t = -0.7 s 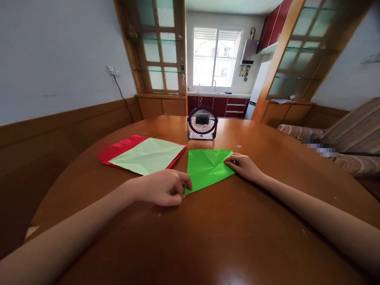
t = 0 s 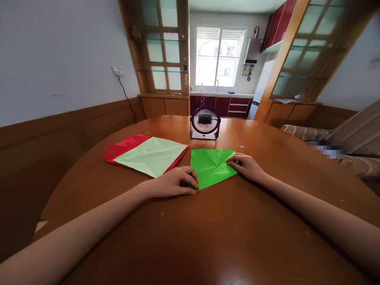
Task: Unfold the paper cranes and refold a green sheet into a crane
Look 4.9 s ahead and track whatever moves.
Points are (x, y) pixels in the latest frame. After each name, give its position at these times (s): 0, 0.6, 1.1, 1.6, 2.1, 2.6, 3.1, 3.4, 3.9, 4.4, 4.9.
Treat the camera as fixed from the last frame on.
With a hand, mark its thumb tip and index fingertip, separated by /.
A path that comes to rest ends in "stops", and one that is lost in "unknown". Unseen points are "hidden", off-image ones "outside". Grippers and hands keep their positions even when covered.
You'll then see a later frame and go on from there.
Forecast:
left hand: (196, 194)/(201, 192) (191, 195)/(199, 195) (199, 192)/(204, 189) (204, 192)/(199, 191) (204, 188)/(197, 190) (204, 189)/(196, 181) (202, 193)/(209, 180) (197, 196)/(207, 188) (193, 200)/(203, 194) (204, 203)/(207, 194) (219, 208)/(222, 185)
right hand: (229, 162)/(226, 164) (228, 162)/(226, 164) (227, 160)/(226, 151) (242, 178)/(240, 177) (226, 163)/(227, 165) (226, 166)/(226, 155) stops

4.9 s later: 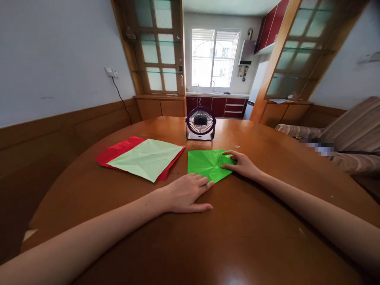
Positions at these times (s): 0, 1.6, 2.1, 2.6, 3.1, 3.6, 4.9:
bright green paper sheet: (207, 165) (207, 167) (207, 167) (211, 163) (205, 172) (205, 171) (210, 190)
left hand: (213, 209)/(216, 186) (199, 205)/(199, 195) (184, 182)/(175, 197) (203, 155)/(199, 152) (185, 165)/(179, 141) (184, 161)/(197, 142) (202, 185)/(204, 178)
right hand: (222, 166)/(222, 156) (222, 166)/(222, 157) (223, 166)/(222, 157) (228, 161)/(229, 157) (237, 160)/(234, 172) (221, 184)/(213, 172) (212, 162)/(208, 152)

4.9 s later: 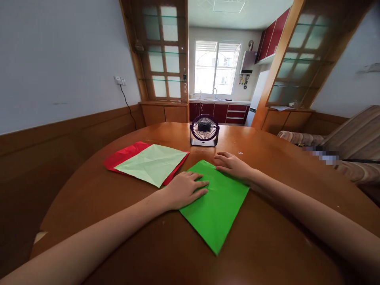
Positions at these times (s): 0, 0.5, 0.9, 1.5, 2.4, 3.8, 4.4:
bright green paper sheet: (214, 196) (216, 198) (216, 197) (214, 201) (214, 206) stops
left hand: (207, 192)/(209, 185) (205, 191)/(208, 184) (205, 191)/(209, 181) (204, 192)/(205, 179) (202, 191)/(211, 172) (203, 192)/(210, 179) (205, 186)/(199, 167)
right hand: (216, 168)/(212, 159) (221, 170)/(226, 172) (226, 174)/(230, 171) (229, 181)/(225, 178) (233, 193)/(220, 192) (221, 196)/(208, 180) (222, 197)/(209, 183)

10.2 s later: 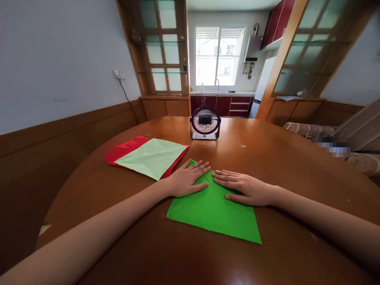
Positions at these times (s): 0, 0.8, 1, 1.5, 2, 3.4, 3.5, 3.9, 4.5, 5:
bright green paper sheet: (213, 202) (213, 202) (213, 202) (213, 201) (213, 202) (231, 188) stops
left hand: (209, 186)/(212, 168) (207, 177)/(211, 168) (202, 175)/(206, 165) (196, 170)/(198, 161) (196, 168)/(193, 151) (205, 173)/(211, 172) (207, 172)/(212, 171) (204, 172)/(209, 174) (190, 181)/(197, 184) (177, 188)/(188, 191)
right hand: (228, 201)/(213, 181) (229, 200)/(214, 185) (228, 201)/(215, 184) (229, 201)/(215, 185) (230, 202)/(216, 185) (228, 175)/(221, 173) stops

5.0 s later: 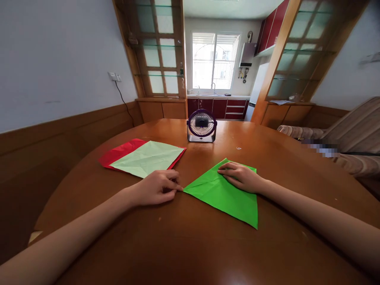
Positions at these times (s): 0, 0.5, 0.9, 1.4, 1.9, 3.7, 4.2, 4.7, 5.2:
bright green paper sheet: (226, 190) (226, 190) (227, 186) (227, 184) (221, 180) (216, 164) stops
left hand: (174, 190)/(185, 194) (174, 190)/(178, 198) (196, 194)/(207, 193) (206, 196)/(216, 188) (201, 202)/(207, 176) (202, 187)/(202, 190) (203, 182)/(197, 189) (203, 184)/(195, 187) (204, 185)/(199, 186)
right hand: (226, 177)/(217, 175) (225, 179)/(217, 175) (223, 175)/(218, 173) (224, 174)/(223, 174) (223, 177)/(219, 176) (241, 176)/(242, 182) (232, 167)/(245, 173) (229, 168)/(241, 173) (231, 166)/(242, 171)

